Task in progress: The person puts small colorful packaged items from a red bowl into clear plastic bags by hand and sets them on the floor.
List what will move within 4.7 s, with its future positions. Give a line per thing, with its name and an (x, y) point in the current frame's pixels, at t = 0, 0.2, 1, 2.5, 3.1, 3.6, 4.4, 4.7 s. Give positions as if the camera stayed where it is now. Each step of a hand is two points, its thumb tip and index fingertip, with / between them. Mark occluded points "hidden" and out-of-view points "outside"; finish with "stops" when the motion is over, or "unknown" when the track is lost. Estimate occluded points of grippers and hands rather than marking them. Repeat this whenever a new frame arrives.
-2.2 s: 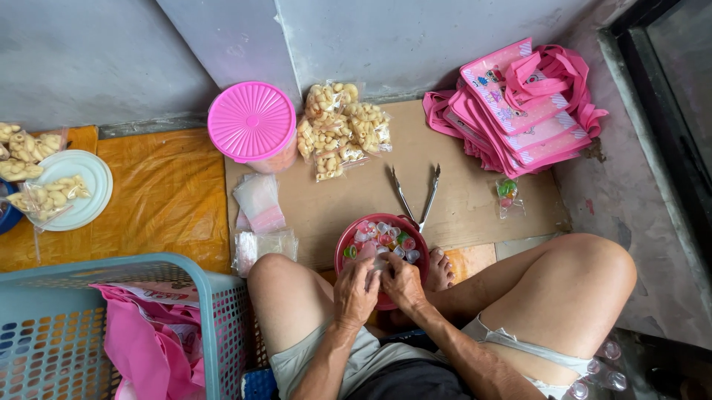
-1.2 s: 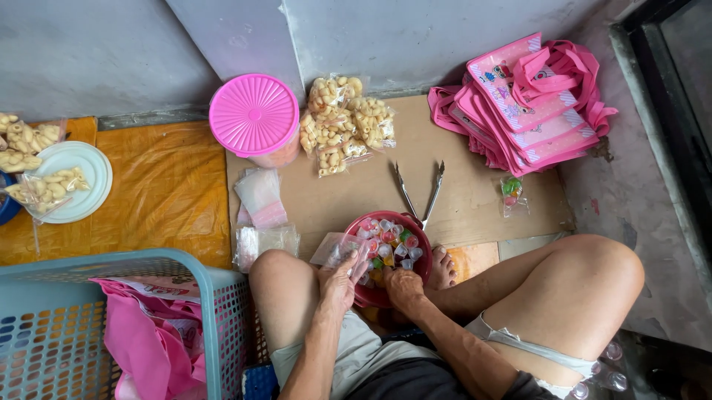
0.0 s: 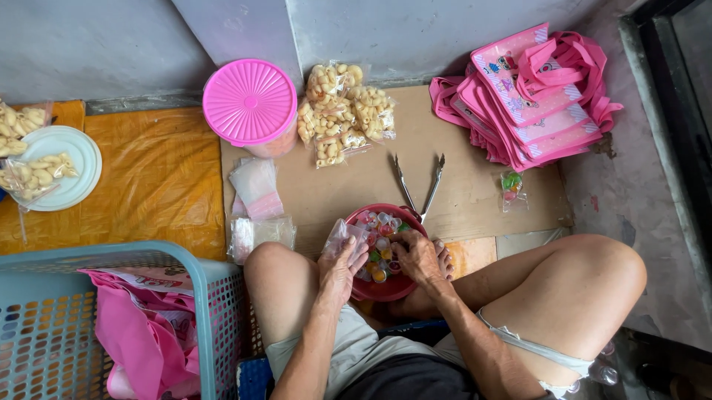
left hand: (358, 235)/(353, 238) (358, 235)/(354, 238) (353, 234)/(352, 234) (348, 232)/(352, 225) (358, 240)/(347, 225) (352, 239)/(346, 231) stops
right hand: (391, 246)/(389, 240) (400, 265)/(399, 261) (382, 257)/(387, 257) (372, 255)/(367, 255) (368, 257)/(355, 247) (366, 262)/(359, 261) (363, 257)/(369, 263) (363, 256)/(367, 264)

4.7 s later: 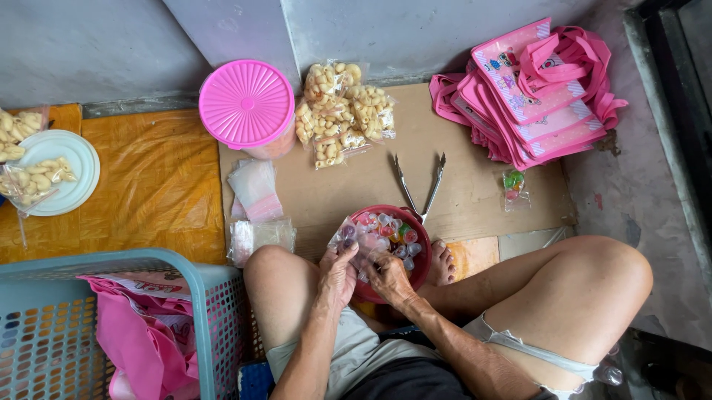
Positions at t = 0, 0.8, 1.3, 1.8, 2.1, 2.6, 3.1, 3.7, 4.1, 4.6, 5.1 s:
purple jelly cup: (348, 231) (334, 235) (334, 236) (338, 239) (329, 241) (335, 242) (337, 240) (335, 237) stops
orange jelly cup: hidden hidden (376, 273) (379, 271) (376, 271) (364, 260) (356, 247) (350, 243) (351, 240) (341, 238) (344, 238)
left hand: (356, 243)/(348, 233) (341, 238)/(337, 233) (345, 238)/(336, 231) (356, 244)/(337, 231) (352, 241)/(334, 234) (354, 242)/(337, 233) (368, 246)/(341, 227) (349, 240)/(338, 230) stops
right hand: (360, 259)/(364, 267) (377, 254)/(367, 250) (385, 271)/(381, 262) (384, 264)/(380, 259) (384, 268)/(381, 260) (361, 266)/(374, 257) (369, 255)/(370, 254) (370, 260)/(363, 262) (368, 262)/(357, 259) (376, 278)/(378, 267) (380, 279)/(381, 269)

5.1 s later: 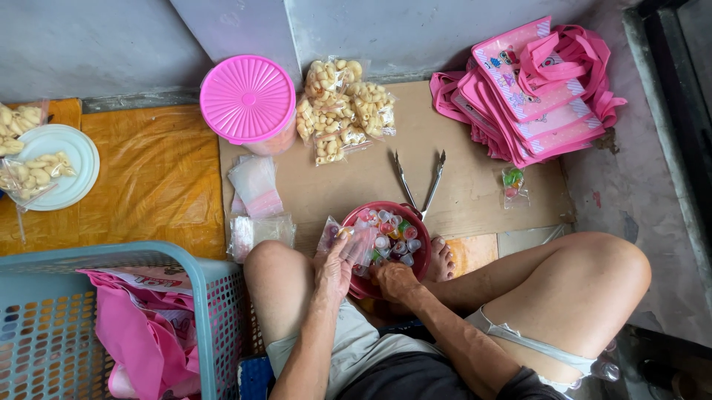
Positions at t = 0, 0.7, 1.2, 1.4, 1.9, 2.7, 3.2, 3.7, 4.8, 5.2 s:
small clear plastic bag: (346, 241) (345, 238) (349, 234) (350, 234) (353, 235) (373, 245) (374, 249) stops
purple jelly cup: (333, 231) (331, 233) (336, 230) (337, 229) (340, 228) (371, 261) (383, 265) (385, 263) hidden hidden
orange jelly cup: (346, 232) (343, 234) (347, 232) (348, 231) (351, 230) (364, 249) (367, 257) (370, 256) hidden hidden
orange jelly cup: hidden (370, 241) (362, 242) (359, 242) (352, 243) (368, 248) (378, 250) (381, 250) (379, 256) (379, 258)
left hand: (349, 233)/(341, 229) (358, 241)/(339, 231) (368, 238)/(345, 225) (369, 239)/(346, 227) (372, 240)/(349, 225) (357, 235)/(356, 228) (364, 235)/(366, 233) (363, 236)/(365, 239) (374, 237)/(375, 242) (373, 241)/(365, 232)
right hand: (381, 274)/(382, 265) (369, 252)/(372, 234) (369, 249)/(369, 240) (373, 248)/(370, 245) (375, 251)/(365, 250) (384, 232)/(388, 225) (383, 235)/(388, 224) (385, 232)/(391, 221) (379, 239)/(388, 225) (376, 241)/(385, 229)

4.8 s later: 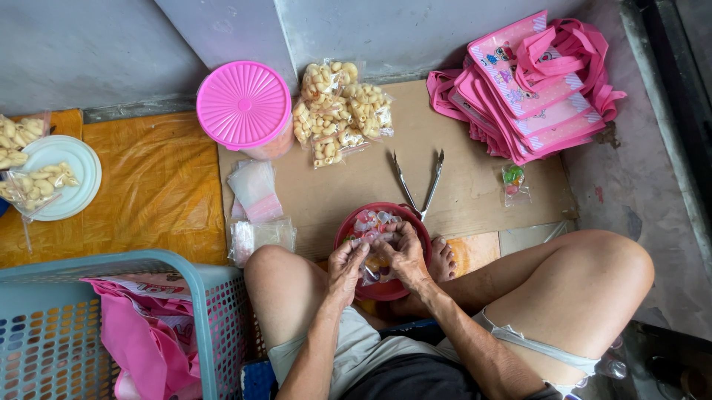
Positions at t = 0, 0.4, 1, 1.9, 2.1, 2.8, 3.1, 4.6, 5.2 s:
small clear plastic bag: (375, 256) (373, 256) (372, 253) (398, 225) (458, 186) (495, 199) stops
small clear plastic bag: hidden hidden hidden hidden hidden hidden hidden (240, 177) (363, 271)
purple jelly cup: hidden hidden hidden (386, 239) (449, 191) (496, 187) stops
orange jelly cup: hidden hidden hidden hidden (458, 179) (488, 199) stops
orange jelly cup: (375, 261) (376, 263) (378, 259) (393, 227) (461, 193) (499, 195) stops
left hand: (370, 242)/(372, 247) (370, 245)/(362, 237) (360, 246)/(349, 237) (341, 241)/(334, 238) (332, 241)/(325, 238) (292, 213)/(285, 204) (260, 213)/(258, 196) (251, 194)/(245, 183) (360, 266)/(362, 260)
right hand: (376, 243)/(385, 228) (374, 245)/(382, 233) (380, 243)/(388, 232) (411, 214)/(408, 213) (476, 189)/(475, 190) (418, 200)/(419, 200) (394, 261)/(391, 255) (380, 261)/(378, 254) (384, 262)/(389, 253)

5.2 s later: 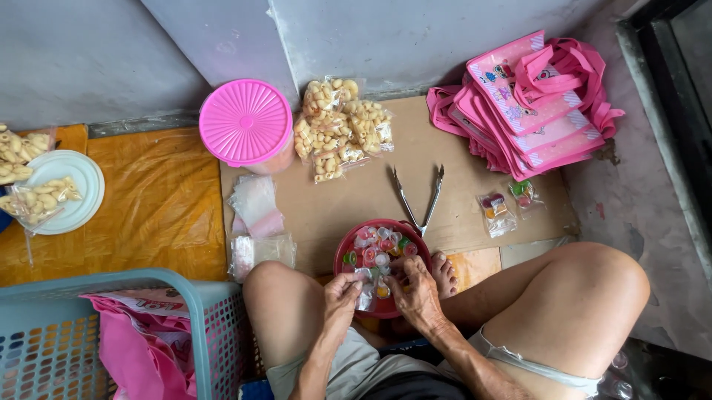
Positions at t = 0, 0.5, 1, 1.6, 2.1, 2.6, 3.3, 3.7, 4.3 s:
small clear plastic bag: (365, 288) (373, 284) (376, 296) (379, 271) (349, 270) (333, 265) stops
left hand: (362, 282)/(364, 276) (375, 290)/(366, 281) (380, 294)/(376, 287) (375, 292)/(370, 278) (351, 267)/(362, 264) (346, 261)/(341, 259) (354, 263)/(342, 261) (345, 258)/(338, 260) (346, 257)/(339, 255)
right hand: (386, 279)/(390, 270) (376, 289)/(380, 293) (387, 287)/(386, 297) (400, 290)/(398, 282) (373, 276)/(363, 262) (373, 297)/(364, 292) (370, 293)/(370, 291) (370, 274)/(367, 278) (390, 246)/(392, 246)

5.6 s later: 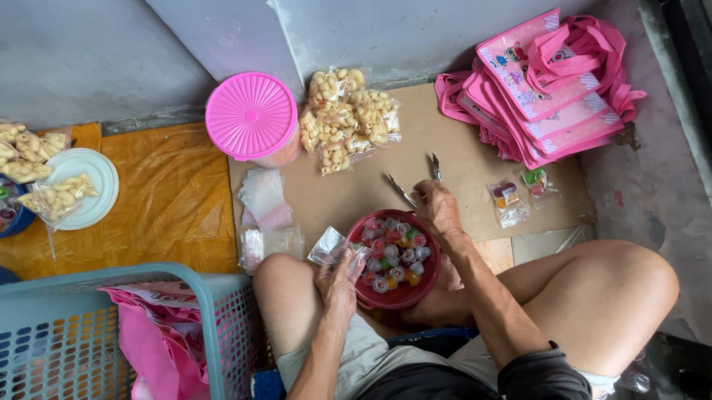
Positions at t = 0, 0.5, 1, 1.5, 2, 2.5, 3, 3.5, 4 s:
small clear plastic bag: (337, 251) (333, 252) (333, 255) (345, 249) (356, 251) (355, 253) (358, 258) (349, 257) (348, 255)
pale translucent jelly cup: hidden hidden hidden (370, 263) (372, 251) (366, 256) (361, 258) (339, 254) (336, 250)
left hand: (350, 248)/(344, 247) (346, 249)/(341, 249) (343, 250)/(339, 251) (369, 254)/(356, 250) (366, 252)/(360, 251) (371, 256)/(359, 246) (357, 251)/(353, 244) (340, 249)/(338, 246) (359, 254)/(341, 246)
right hand: (411, 200)/(415, 197) (382, 282)/(379, 269) (380, 292)/(378, 291) (369, 272)/(374, 261) (381, 258)/(382, 254) (378, 264)/(366, 263) (377, 275)/(374, 277) (370, 275)/(375, 270) (385, 282)/(391, 273)

